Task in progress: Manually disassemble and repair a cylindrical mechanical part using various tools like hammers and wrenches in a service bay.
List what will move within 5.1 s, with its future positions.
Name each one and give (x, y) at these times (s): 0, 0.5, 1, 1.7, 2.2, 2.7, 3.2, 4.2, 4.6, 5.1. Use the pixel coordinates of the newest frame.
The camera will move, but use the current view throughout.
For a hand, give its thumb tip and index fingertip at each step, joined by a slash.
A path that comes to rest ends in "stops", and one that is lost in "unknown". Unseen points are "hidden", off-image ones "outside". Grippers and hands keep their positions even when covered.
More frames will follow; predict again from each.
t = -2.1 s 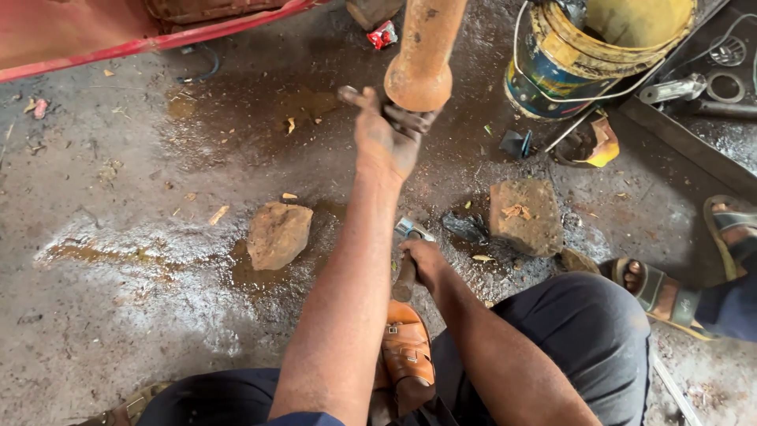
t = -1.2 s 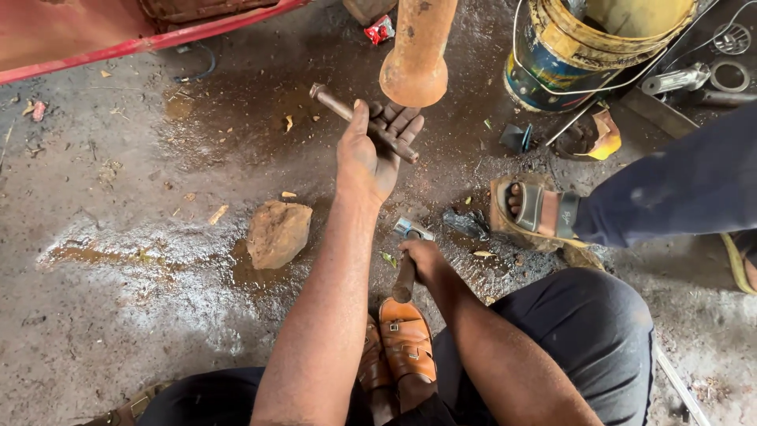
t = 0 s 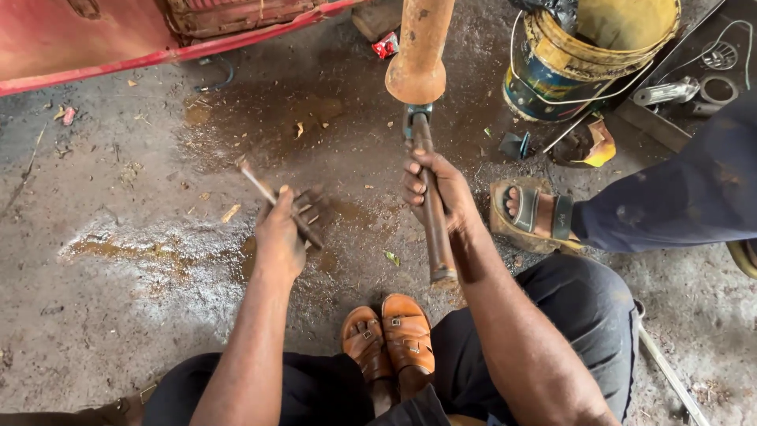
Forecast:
small sledge hammer: (429, 192) (422, 193) (413, 198) (428, 196) (432, 191) (425, 200) (410, 203) (426, 200) (418, 210) (427, 202)
long steel punch bolt: (280, 205) (275, 219) (281, 226) (278, 224) (284, 224) (280, 239) (279, 233) stops
left hand: (285, 190)/(299, 189) (280, 206)/(287, 203) (284, 211)/(290, 206) (286, 209)/(294, 207) (289, 214)/(296, 212) (285, 216)/(289, 210) (283, 220)/(287, 217) (283, 215)/(285, 208) (283, 215)/(291, 211) (293, 212)/(296, 208)
right hand: (417, 159)/(405, 150) (413, 159)/(399, 148) (401, 175)/(395, 172) (406, 178)/(401, 184) (422, 153)/(400, 148) (411, 174)/(411, 174) (397, 184)/(394, 188) (407, 189)/(406, 191) (402, 196)/(403, 190) (429, 172)/(418, 164)

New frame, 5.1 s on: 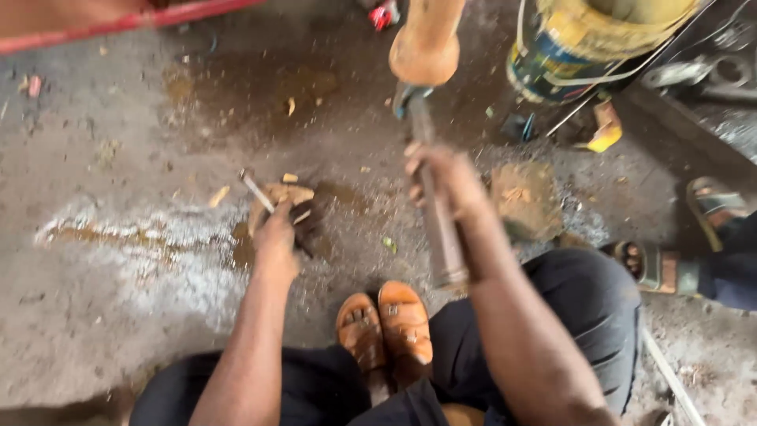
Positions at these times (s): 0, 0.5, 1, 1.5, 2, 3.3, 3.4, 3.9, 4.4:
small sledge hammer: (431, 183) (432, 180) (439, 204) (417, 232) (403, 228) (400, 218) stops
long steel punch bolt: (276, 213) (272, 191) (378, 101) (386, 95) (383, 95) (409, 155) (406, 150) (414, 98) (408, 89)
left hand: (287, 195)/(289, 189) (292, 178)/(297, 185) (372, 62)/(399, 65) (391, 59)/(406, 67) (386, 55)/(394, 71) (416, 133)/(419, 143) (418, 129)/(421, 134) (428, 91)/(426, 81) (433, 76)/(425, 63)
right hand: (433, 151)/(421, 142) (411, 158)/(410, 149) (435, 188)/(439, 200) (407, 219)/(414, 221) (390, 230)/(398, 225) (443, 153)/(433, 154) (443, 154)/(436, 151) (423, 166)/(420, 157) (418, 178)/(422, 164)

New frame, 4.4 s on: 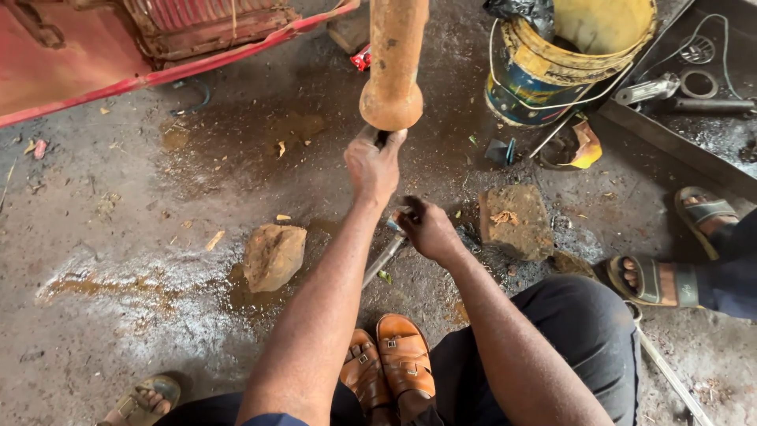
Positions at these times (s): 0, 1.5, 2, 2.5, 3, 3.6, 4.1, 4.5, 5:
left hand: (402, 128)/(395, 116) (381, 114)/(370, 94) (377, 115)/(369, 92) (371, 112)/(366, 89) (384, 112)/(366, 88) (388, 137)/(352, 90) (357, 68)/(392, 98) (372, 62)/(394, 65) (387, 72)/(403, 69)
right hand: (400, 217)/(403, 202) (401, 211)/(399, 199) (436, 108)/(418, 106) (433, 116)/(402, 119) (429, 129)/(413, 141) (399, 96)/(382, 98) (400, 102)/(379, 110) (389, 144)/(378, 158) (357, 276)/(372, 262)

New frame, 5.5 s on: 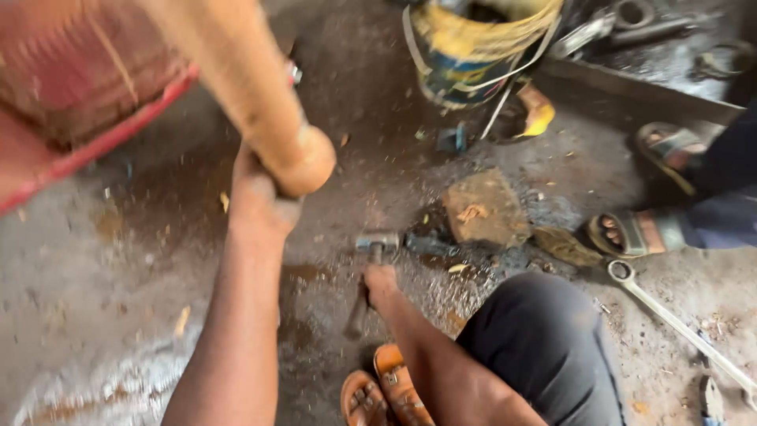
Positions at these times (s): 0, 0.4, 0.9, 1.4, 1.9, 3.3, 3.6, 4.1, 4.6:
small sledge hammer: (370, 279) (333, 240) (312, 238) (332, 253) (331, 262) (363, 290) (366, 295) (376, 284) (372, 289)
long steel punch bolt: hidden hidden hidden hidden hidden (271, 213) (233, 233) (205, 295) (248, 348)
rusty metal ring: hidden hidden hidden hidden hidden (290, 235) (278, 250) (316, 303) (316, 303)
left hand: (263, 130)/(270, 113) (267, 139)/(280, 133) (242, 135)/(280, 137) (249, 146)/(278, 146) (249, 146)/(263, 142) (283, 228)/(280, 218) (261, 240)/(238, 234) (232, 287)/(214, 285) (261, 341)/(260, 342)
right hand: (366, 268)/(382, 265) (325, 221)/(319, 225) (299, 216)/(291, 221) (324, 238)/(322, 239) (321, 243)/(322, 238) (352, 281)/(351, 282) (356, 284)/(356, 285) (364, 272)/(367, 274) (363, 277)/(370, 277)

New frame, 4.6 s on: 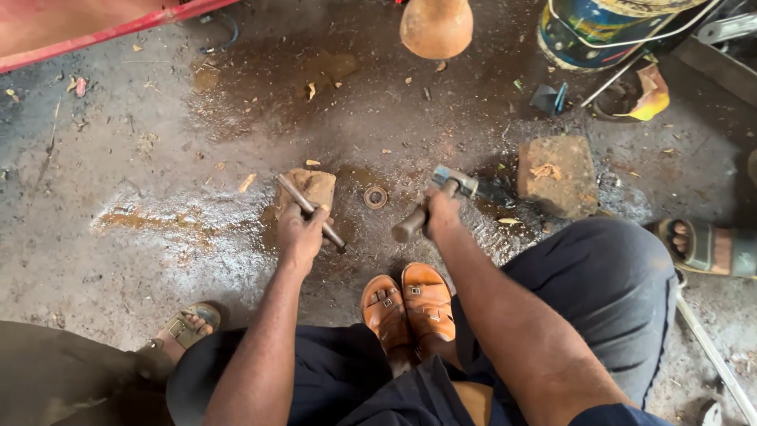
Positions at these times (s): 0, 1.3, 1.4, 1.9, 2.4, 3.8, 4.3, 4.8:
small sledge hammer: (433, 204) (401, 214) stops
long steel punch bolt: (311, 212) (314, 217) (318, 217) (321, 221) (322, 220) (332, 223) stops
left hand: (324, 209)/(321, 211) (323, 213)/(324, 216) (328, 215)/(329, 216) (332, 219)/(330, 223) (334, 219)/(333, 223) (339, 220)/(339, 226) (344, 218)/(340, 225) (341, 224)/(342, 230)
right hand: (426, 191)/(430, 196) (474, 61)/(448, 58) (472, 52)/(444, 51) (475, 27)/(452, 23) (468, 41)/(432, 41) (470, 48)/(440, 31) (439, 36)/(426, 32) (432, 35)/(428, 30)

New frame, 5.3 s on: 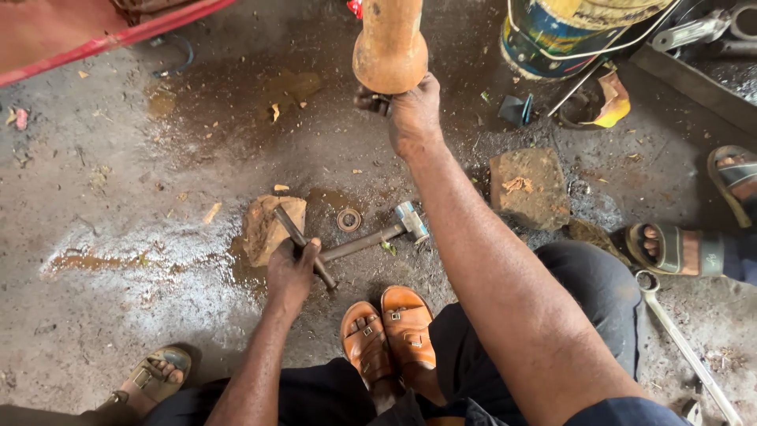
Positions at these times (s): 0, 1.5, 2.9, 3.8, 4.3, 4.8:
small sledge hammer: (375, 239) (375, 239) hidden (336, 244) (389, 257) (429, 261)
long steel punch bolt: (305, 247) (408, 120) (394, 137) (391, 135) (388, 150) (374, 115)
left hand: (314, 245)/(314, 251) (414, 99)/(416, 101) (377, 68)/(392, 104) (362, 42)/(401, 94) (351, 58)/(388, 109) (333, 19)/(372, 69)
right hand: (384, 57)/(376, 63) (415, 123)/(403, 124) unknown

